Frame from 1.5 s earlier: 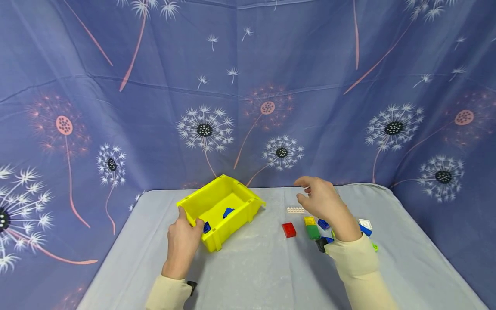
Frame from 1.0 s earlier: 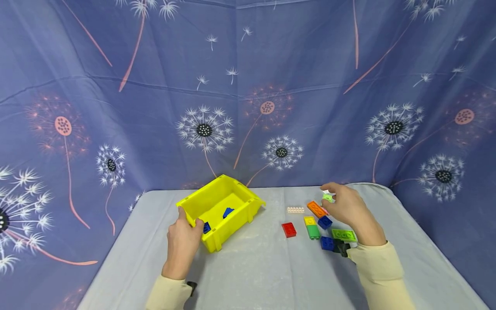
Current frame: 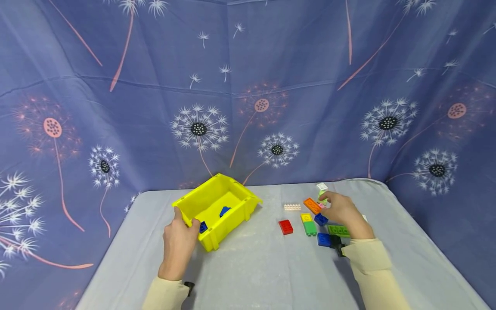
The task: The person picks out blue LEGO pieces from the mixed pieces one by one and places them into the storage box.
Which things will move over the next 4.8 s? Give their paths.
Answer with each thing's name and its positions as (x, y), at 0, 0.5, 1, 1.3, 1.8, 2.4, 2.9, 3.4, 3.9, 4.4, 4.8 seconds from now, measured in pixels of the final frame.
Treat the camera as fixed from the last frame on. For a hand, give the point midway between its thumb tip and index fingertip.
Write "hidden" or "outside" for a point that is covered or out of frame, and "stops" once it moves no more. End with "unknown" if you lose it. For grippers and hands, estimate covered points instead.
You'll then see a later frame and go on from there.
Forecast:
small blue LEGO brick: (321, 220) (321, 220) (318, 218) (318, 217) (317, 217) (317, 218) (321, 213) (323, 210) (325, 207) stops
right hand: (327, 208) (324, 216) (323, 219) (323, 220) (323, 221) (323, 221) (325, 219) (326, 216) (328, 213) (328, 210) (328, 208)

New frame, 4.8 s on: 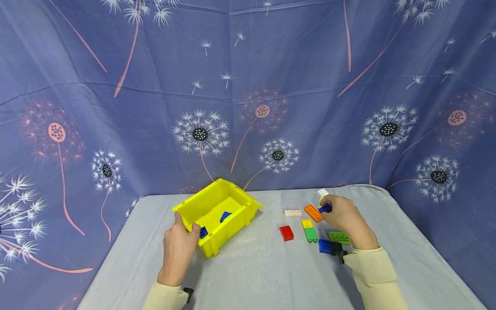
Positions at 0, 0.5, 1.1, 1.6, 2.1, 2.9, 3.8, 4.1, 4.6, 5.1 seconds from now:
small blue LEGO brick: (325, 208) (324, 207) (319, 203) (307, 191) (286, 182) (258, 173) (230, 178) (221, 186) (219, 204) (216, 223)
right hand: (328, 213) (325, 210) (320, 205) (308, 193) (286, 184) (257, 175) (229, 181) (222, 190) (223, 204) (225, 208)

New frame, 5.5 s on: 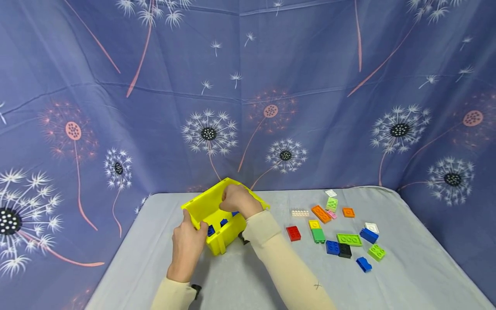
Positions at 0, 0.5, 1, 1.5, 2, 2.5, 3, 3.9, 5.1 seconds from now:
square blue LEGO brick: (332, 247) (332, 247) (332, 247) (332, 247) (332, 247) (332, 247) (332, 247) (329, 246) (339, 237)
right hand: (231, 206) (226, 194) (238, 186) (253, 194) (285, 201) (321, 209) (330, 240) (335, 254) (335, 243)

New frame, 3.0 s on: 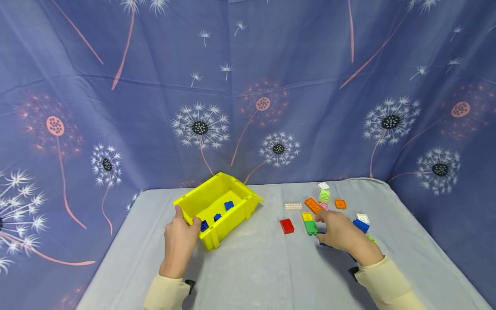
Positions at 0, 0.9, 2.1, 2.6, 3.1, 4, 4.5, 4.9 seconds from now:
square blue LEGO brick: (322, 243) (321, 239) (330, 230) (330, 224) (319, 208) (273, 185) (239, 181) (220, 184)
right hand: (323, 232) (327, 245) (327, 235) (327, 226) (316, 209) (270, 187) (239, 183) (220, 187)

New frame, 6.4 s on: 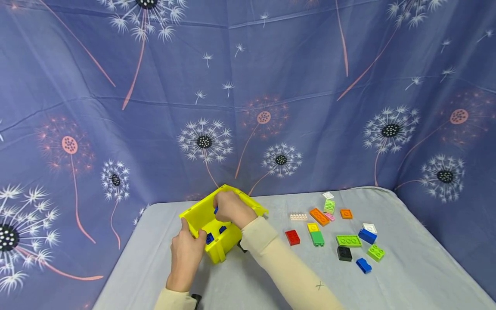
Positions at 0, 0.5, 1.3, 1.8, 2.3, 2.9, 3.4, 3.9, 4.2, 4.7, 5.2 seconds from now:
square blue LEGO brick: (216, 210) (218, 216) (210, 226) stops
right hand: (223, 217) (226, 220) (222, 222) (222, 214) (228, 207) (253, 208) (295, 209) (336, 206) (359, 208) (372, 222) (372, 232)

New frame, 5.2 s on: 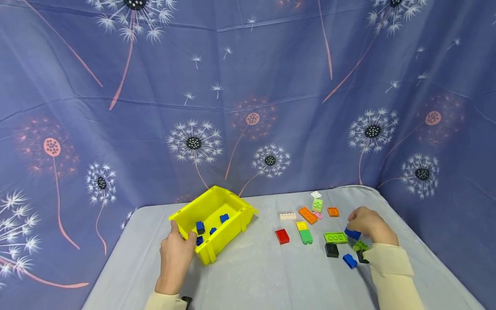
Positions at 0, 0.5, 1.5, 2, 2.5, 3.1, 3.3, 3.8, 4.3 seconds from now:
long blue LEGO brick: (353, 233) (350, 232) (349, 230) (350, 220) (348, 210) (347, 201) (344, 199) (323, 185) (290, 177)
right hand: (357, 228) (357, 234) (358, 234) (356, 224) (355, 211) (353, 202) (349, 200) (325, 187) (293, 179)

